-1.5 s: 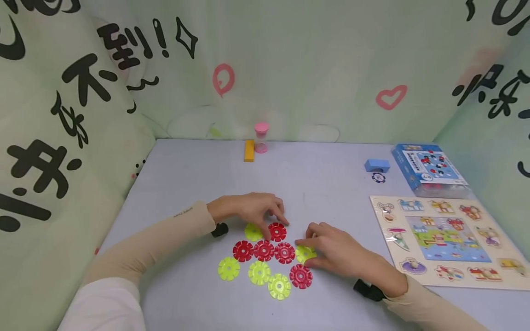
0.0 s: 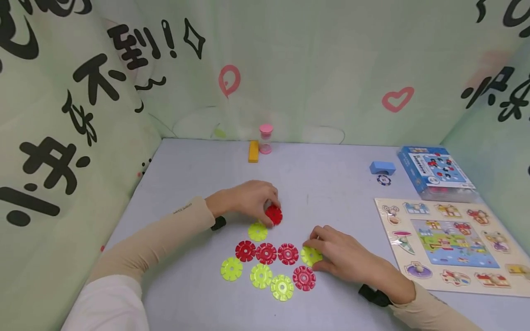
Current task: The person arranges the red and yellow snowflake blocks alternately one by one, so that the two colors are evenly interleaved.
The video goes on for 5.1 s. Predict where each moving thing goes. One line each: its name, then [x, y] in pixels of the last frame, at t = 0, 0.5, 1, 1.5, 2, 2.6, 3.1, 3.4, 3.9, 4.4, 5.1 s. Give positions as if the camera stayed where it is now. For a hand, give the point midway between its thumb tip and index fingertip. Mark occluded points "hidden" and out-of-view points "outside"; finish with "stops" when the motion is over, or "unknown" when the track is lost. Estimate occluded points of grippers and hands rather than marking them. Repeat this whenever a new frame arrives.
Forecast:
red snowflake block: [274, 215] [234, 172] [234, 173] [235, 174] [234, 173] [234, 174] [238, 173] hidden hidden hidden hidden
yellow snowflake block: [312, 256] [313, 256] [313, 257] [274, 188] [250, 175] stops
red snowflake block: [287, 255] [287, 255] [287, 255] [287, 255] [287, 255] [287, 255] [288, 254] [289, 257] [287, 258] [289, 217] [267, 176]
left hand: [283, 217] [246, 174] [245, 175] [245, 175] [245, 174] [245, 174] [256, 176] [263, 177] stops
right hand: [313, 257] [313, 257] [314, 257] [279, 191] [256, 176] [258, 178] [288, 246] [292, 257] [287, 259] [291, 219] [272, 177]

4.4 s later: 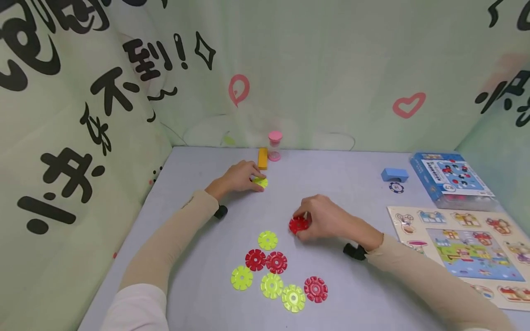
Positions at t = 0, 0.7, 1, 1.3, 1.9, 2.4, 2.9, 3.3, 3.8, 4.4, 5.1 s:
red snowflake block: [299, 224] [276, 182] [275, 182] [276, 182] [276, 183] [276, 183] [276, 183] [276, 183] [276, 183] [276, 183] hidden
yellow snowflake block: [267, 240] [267, 240] [267, 240] [267, 240] [268, 242] [269, 241] [271, 242] [288, 209] [292, 184] stops
left hand: [272, 184] [272, 184] [272, 184] [273, 183] [285, 184] [285, 184] [285, 184] [285, 184] [285, 184] [287, 183] [302, 186]
right hand: [301, 226] [280, 183] [280, 183] [281, 186] [272, 247] [272, 244] [273, 245] [290, 211] [296, 185] [296, 196] [283, 265]

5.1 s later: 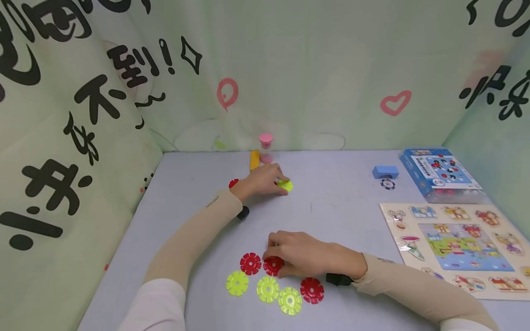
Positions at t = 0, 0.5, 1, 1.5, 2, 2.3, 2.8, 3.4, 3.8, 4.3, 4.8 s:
red snowflake block: [273, 265] [277, 264] [300, 220] [301, 185] stops
left hand: [295, 187] [295, 187] [295, 187] [295, 186] [295, 187] [299, 186] [311, 187] stops
right hand: [278, 267] [279, 268] [303, 222] [306, 187] [305, 188] [299, 201] [268, 287] [272, 289] [267, 296] stops

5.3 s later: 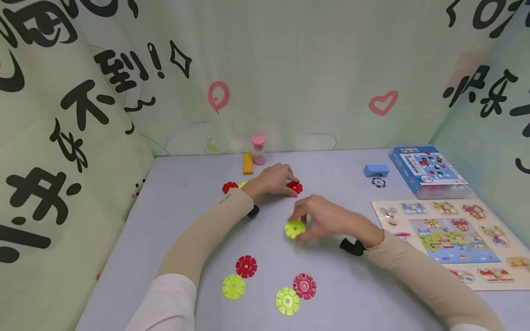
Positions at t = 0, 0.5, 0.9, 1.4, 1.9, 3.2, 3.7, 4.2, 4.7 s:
yellow snowflake block: [296, 229] [311, 188] stops
red snowflake block: [246, 267] [246, 267] [246, 267] [246, 267] [246, 267] [271, 262] [334, 194] [329, 187] [328, 187]
left hand: [304, 188] [304, 188] [305, 188] [306, 189] [319, 188] stops
right hand: [298, 231] [315, 189] [314, 189] [301, 213] [263, 280] [276, 261] [334, 197] [332, 189] [332, 188]

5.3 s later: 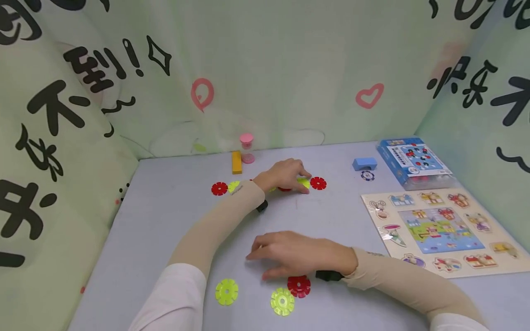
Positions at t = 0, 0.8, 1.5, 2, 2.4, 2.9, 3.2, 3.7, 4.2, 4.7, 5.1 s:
yellow snowflake block: [226, 291] [225, 294] [235, 298] [303, 241] [340, 187] [335, 183] stops
red snowflake block: [299, 286] [299, 286] [299, 286] [299, 286] [299, 286] [299, 286] [299, 286] [299, 286] [302, 284] [308, 283] [313, 286]
left hand: [316, 184] [316, 184] [315, 185] [324, 184] [325, 184] [324, 184] [325, 184] [328, 184] [340, 184] stops
right hand: [264, 266] [235, 294] [246, 296] [305, 244] [342, 190] [339, 184] [337, 184] [312, 238] [302, 291] [306, 288] [312, 291]

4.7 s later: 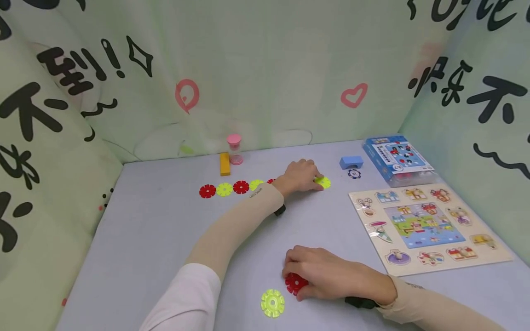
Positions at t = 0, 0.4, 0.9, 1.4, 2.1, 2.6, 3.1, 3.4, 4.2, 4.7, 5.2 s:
red snowflake block: [296, 283] [302, 285] [306, 289] [332, 204] [338, 182] stops
yellow snowflake block: [272, 303] [272, 303] [272, 303] [272, 303] [272, 303] [272, 303] [272, 303] [272, 305] [283, 310] [355, 197] [355, 184]
left hand: [329, 183] [328, 183] [328, 183] [329, 183] [328, 183] [329, 183] [341, 184] [345, 184] stops
right hand: [296, 288] [302, 290] [305, 289] [332, 206] [339, 184] [338, 188] [284, 289] [275, 315] [288, 310] [352, 201] [356, 185]

